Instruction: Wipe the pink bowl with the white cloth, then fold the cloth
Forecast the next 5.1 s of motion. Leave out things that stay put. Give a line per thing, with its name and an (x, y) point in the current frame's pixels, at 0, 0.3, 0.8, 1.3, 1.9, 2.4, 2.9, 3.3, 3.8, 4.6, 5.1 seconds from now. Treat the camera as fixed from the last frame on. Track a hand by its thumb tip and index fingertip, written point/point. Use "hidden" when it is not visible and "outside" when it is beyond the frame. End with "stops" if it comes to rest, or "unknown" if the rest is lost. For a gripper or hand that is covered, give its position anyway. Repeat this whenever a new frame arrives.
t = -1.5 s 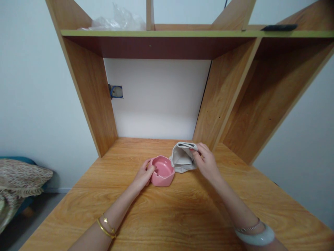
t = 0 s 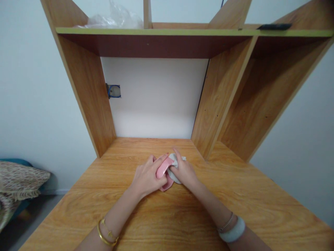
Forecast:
pink bowl: (164, 170) (164, 162) (163, 159) (161, 162) (167, 168) (166, 162) (164, 160) (166, 171) (166, 171) (166, 172) (165, 157)
left hand: (163, 176)/(166, 156) (168, 173)/(154, 152) (168, 172)/(160, 158) (164, 172)/(158, 157) (166, 177)/(159, 158) (165, 172)/(155, 150) (167, 172)/(160, 157) (165, 180)/(160, 156) unknown
right hand: (171, 165)/(174, 148) (176, 161)/(180, 147) (170, 161)/(179, 147) (172, 159)/(183, 144) (174, 161)/(182, 144) (177, 162)/(180, 143) (172, 161)/(181, 146) (175, 165)/(177, 144) (178, 159)/(181, 146) (175, 166)/(174, 146) (176, 159)/(179, 147)

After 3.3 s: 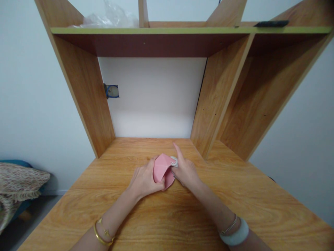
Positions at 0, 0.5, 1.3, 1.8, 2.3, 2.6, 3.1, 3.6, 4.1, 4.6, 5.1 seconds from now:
pink bowl: (164, 171) (164, 171) (164, 172) (163, 157) (163, 168) (163, 170) (163, 156) (163, 168) (163, 161) (165, 168) (164, 162)
white cloth: (174, 162) (178, 170) (173, 163) (176, 172) (178, 173) (175, 164) (176, 171) stops
right hand: (173, 165)/(175, 144) (176, 158)/(179, 146) (173, 165)/(172, 145) (174, 158)/(178, 147) (172, 160)/(179, 143) (172, 164)/(173, 145) (175, 158)/(178, 146) (173, 161)/(179, 144) (177, 160)/(180, 145) (173, 160)/(180, 145) (176, 160)/(178, 146)

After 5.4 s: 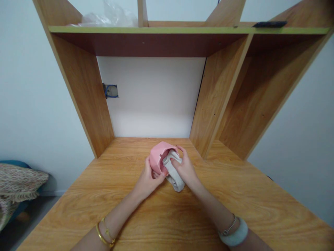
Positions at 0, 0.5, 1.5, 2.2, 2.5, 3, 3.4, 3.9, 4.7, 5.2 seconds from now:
pink bowl: (161, 158) (159, 166) (155, 155) (192, 154) stops
white cloth: (174, 172) (174, 169) (163, 183) (163, 183) (163, 183) (163, 183) (163, 182) (163, 177) (165, 173) (163, 174)
left hand: (166, 172)/(157, 157) (158, 170)/(156, 162) (151, 159)/(149, 158) (153, 166)/(156, 162) (150, 165)/(154, 162) (150, 166)/(151, 165) (150, 169)/(147, 170) (146, 165)/(144, 167) (157, 177)/(166, 174) (143, 169)/(148, 167)
right hand: (173, 160)/(176, 147) (171, 158)/(177, 146) (166, 158)/(165, 150) (201, 153)/(198, 146) (203, 154)/(199, 147) (202, 154)/(200, 149) (164, 167)/(169, 165) (176, 163)/(175, 162) (189, 168)/(193, 169) (187, 157)/(189, 161)

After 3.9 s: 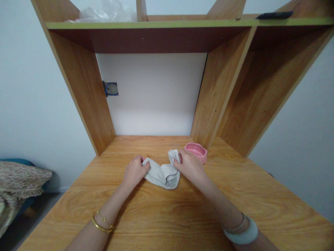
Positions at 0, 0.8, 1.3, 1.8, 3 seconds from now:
white cloth: (163, 174) (165, 170) (164, 171) (156, 170) (201, 173)
left hand: (147, 163)/(145, 164) (158, 174)/(167, 171) (144, 166)/(150, 164) (134, 163)/(140, 165) (145, 166)/(148, 169)
right hand: (176, 160)/(176, 159) (190, 165)/(193, 166) (188, 154)/(190, 158) (139, 168)/(142, 170) (211, 168)/(211, 162)

